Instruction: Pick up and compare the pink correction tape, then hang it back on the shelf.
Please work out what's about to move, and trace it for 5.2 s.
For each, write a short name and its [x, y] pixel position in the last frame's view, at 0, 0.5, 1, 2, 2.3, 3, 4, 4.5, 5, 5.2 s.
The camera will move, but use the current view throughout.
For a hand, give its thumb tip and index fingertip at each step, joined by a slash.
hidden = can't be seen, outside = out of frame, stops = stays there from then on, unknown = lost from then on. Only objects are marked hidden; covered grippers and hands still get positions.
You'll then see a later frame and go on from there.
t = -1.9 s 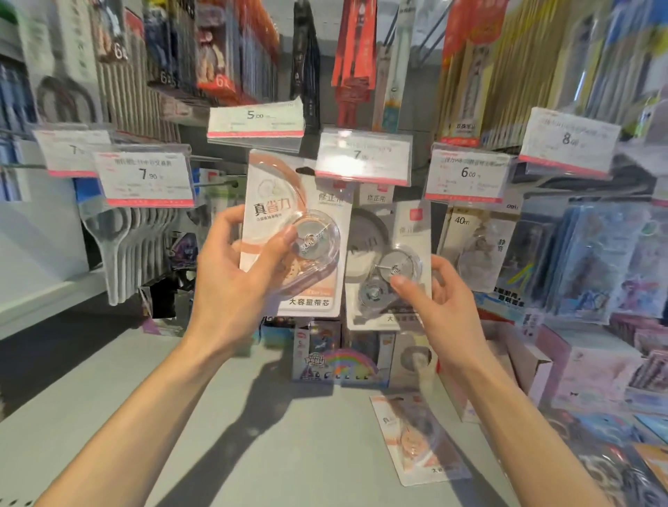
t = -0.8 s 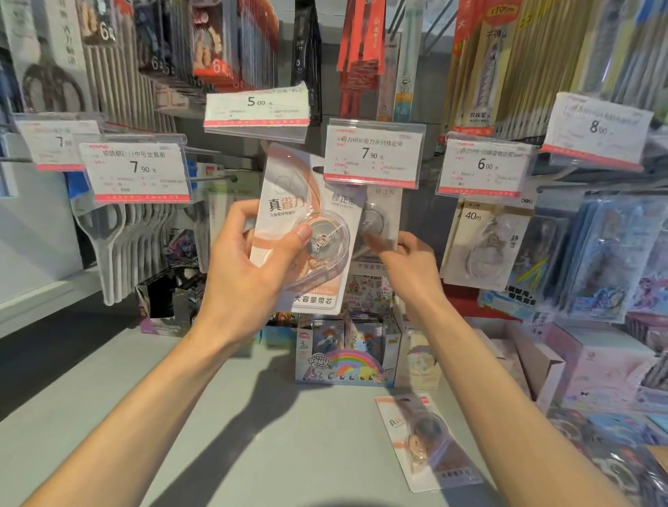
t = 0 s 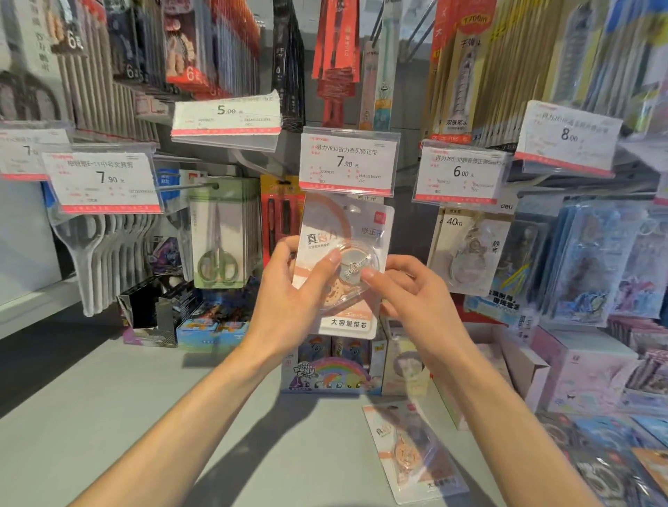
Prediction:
pink correction tape pack: [342, 266] [374, 260] [354, 233] [343, 227] [343, 227] [343, 227] [343, 227] hidden hidden hidden
white and gray correction tape pack: [359, 206] [360, 186] hidden hidden hidden hidden hidden hidden hidden hidden
pink correction tape pack: [412, 451] [412, 451] [412, 451] [412, 451] [412, 451] [387, 445] [377, 297] [359, 244] [346, 235] [344, 234]
7.90 price tag: [349, 162] [348, 152] [353, 147] [346, 153] [346, 153] [346, 153] [346, 153] [353, 138] [352, 145] [355, 157]
left hand: [334, 254]/[326, 243] [306, 171]/[313, 173] [305, 143]/[318, 167] [311, 199]/[317, 210] [333, 302]/[335, 308] [352, 420]/[338, 398] [315, 247]/[314, 234] [300, 139]/[304, 148] [300, 156]/[302, 161] [304, 188]/[303, 180]
right hand: [365, 269]/[371, 260] [397, 266]/[405, 253] [378, 221]/[391, 207] [392, 264]/[390, 261] [408, 372]/[406, 377] [383, 446]/[386, 404] [388, 304]/[397, 288] [374, 255]/[381, 241] [356, 238]/[369, 229] [349, 231]/[364, 236]

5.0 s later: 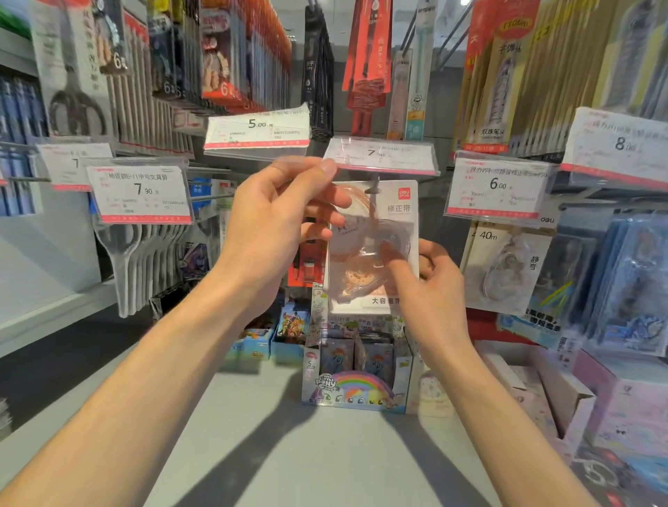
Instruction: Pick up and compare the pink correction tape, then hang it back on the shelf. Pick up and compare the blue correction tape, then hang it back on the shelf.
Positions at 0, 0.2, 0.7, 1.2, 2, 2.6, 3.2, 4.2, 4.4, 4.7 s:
pink correction tape pack: [373, 248] [370, 247] [365, 245] [366, 244] [359, 240] stops
7.90 price tag: [381, 157] [375, 169] stops
left hand: [328, 168]/[330, 173] [332, 201]/[331, 193] [358, 216]/[346, 199] [356, 214]/[343, 192] [304, 308]/[307, 304] [504, 413]/[517, 418] outside outside outside outside
right hand: [383, 251]/[396, 242] [375, 243]/[391, 249] [366, 217]/[391, 202] [372, 227]/[381, 208] [447, 340]/[445, 335] [656, 448]/[648, 452] outside outside outside outside

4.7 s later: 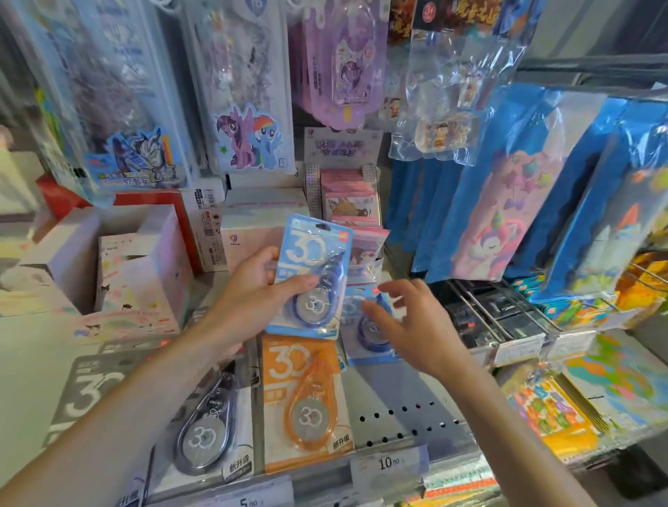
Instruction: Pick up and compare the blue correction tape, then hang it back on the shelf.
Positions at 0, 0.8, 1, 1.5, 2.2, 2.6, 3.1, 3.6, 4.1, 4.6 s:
blue correction tape pack: [310, 277] [305, 288] [293, 294] [102, 340] hidden hidden hidden hidden hidden hidden
blue correction tape pack: [368, 326] [356, 282] [345, 291] [226, 319] outside hidden hidden hidden hidden hidden
left hand: [317, 279]/[307, 260] [321, 279]/[309, 262] [321, 291]/[306, 267] [163, 340]/[150, 293] outside unknown
right hand: [363, 304]/[379, 291] [351, 306]/[369, 261] [361, 300]/[361, 266] [233, 352]/[256, 311] outside outside unknown

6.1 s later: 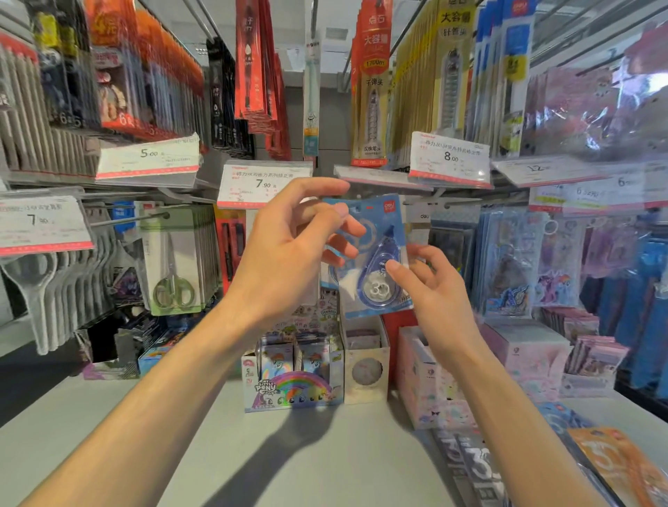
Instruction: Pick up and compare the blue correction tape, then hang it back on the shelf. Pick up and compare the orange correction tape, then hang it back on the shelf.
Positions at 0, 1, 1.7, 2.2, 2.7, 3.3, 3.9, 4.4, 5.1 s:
blue correction tape pack: [371, 256] [348, 245] [348, 254] stops
blue correction tape pack: hidden hidden hidden [572, 425] [572, 425] [572, 425] [572, 425] [610, 421] [617, 410]
orange correction tape pack: [618, 466] [618, 466] [618, 466] [618, 466] [618, 466] [622, 451] [554, 399] [534, 403] [581, 409]
left hand: [336, 210]/[346, 193] [290, 256]/[255, 240] [240, 362]/[238, 358] [434, 447]/[443, 448] [598, 429]/[601, 425] [591, 404]/[577, 398] [563, 398]/[541, 382] [536, 394]/[520, 382] [611, 414]/[573, 390]
right hand: [390, 264]/[400, 249] [360, 255]/[370, 258] [431, 361]/[423, 360] [620, 453]/[607, 461] [660, 437]/[660, 441] [624, 413]/[621, 415] [595, 409]/[583, 399] [622, 434]/[606, 401] [645, 425]/[617, 406]

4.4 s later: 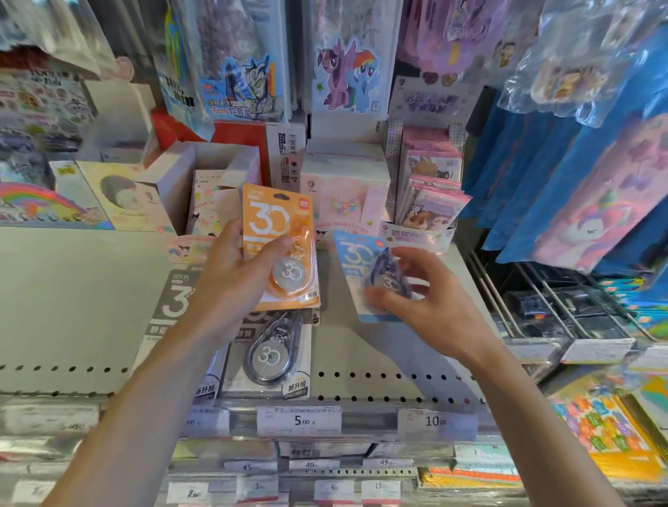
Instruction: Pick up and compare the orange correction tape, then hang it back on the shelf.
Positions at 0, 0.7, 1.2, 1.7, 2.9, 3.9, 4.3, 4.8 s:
blue correction tape pack: [373, 277] [356, 264] [230, 251] outside outside outside stops
orange correction tape pack: [281, 248] [289, 258] [49, 245] outside hidden outside outside outside
left hand: [286, 237]/[276, 222] [323, 267]/[305, 235] [81, 256]/[59, 215] outside unknown
right hand: [366, 291]/[384, 255] [364, 284]/[365, 261] [228, 279]/[243, 249] outside outside outside outside outside

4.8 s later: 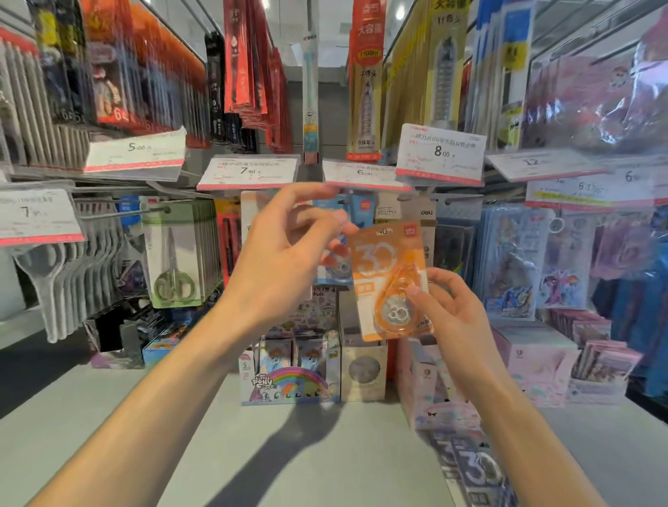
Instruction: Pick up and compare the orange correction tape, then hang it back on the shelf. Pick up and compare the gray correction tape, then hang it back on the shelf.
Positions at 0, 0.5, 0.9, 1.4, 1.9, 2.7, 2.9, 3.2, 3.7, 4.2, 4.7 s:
orange correction tape pack: [390, 280] [364, 247] [351, 252] [342, 255] stops
gray correction tape pack: [480, 470] [480, 470] [480, 470] [480, 470] [480, 470] [497, 480] [491, 447] [500, 406] [499, 401] [473, 380] [392, 353]
gray correction tape pack: [580, 506] [580, 506] [580, 506] [580, 506] [580, 506] [580, 506] [580, 506] [580, 506] [572, 498] [556, 420] [447, 366]
left hand: [337, 217]/[336, 197] [329, 182]/[335, 194] [325, 206]/[329, 212] [323, 223]/[326, 222] [403, 364]/[402, 363] [463, 423]/[455, 418] [459, 394]/[456, 391] [505, 416]/[492, 397] [505, 405]/[487, 391] [475, 387]/[462, 372] [420, 379]/[396, 354]
right hand: [412, 289]/[414, 278] [382, 241]/[389, 230] [361, 243]/[371, 242] [369, 268]/[369, 265] [500, 374]/[488, 376] [506, 420]/[507, 428] [507, 409]/[505, 421] [533, 384]/[524, 391] [555, 443]/[557, 445] [569, 381]/[568, 380] [465, 328]/[469, 329]

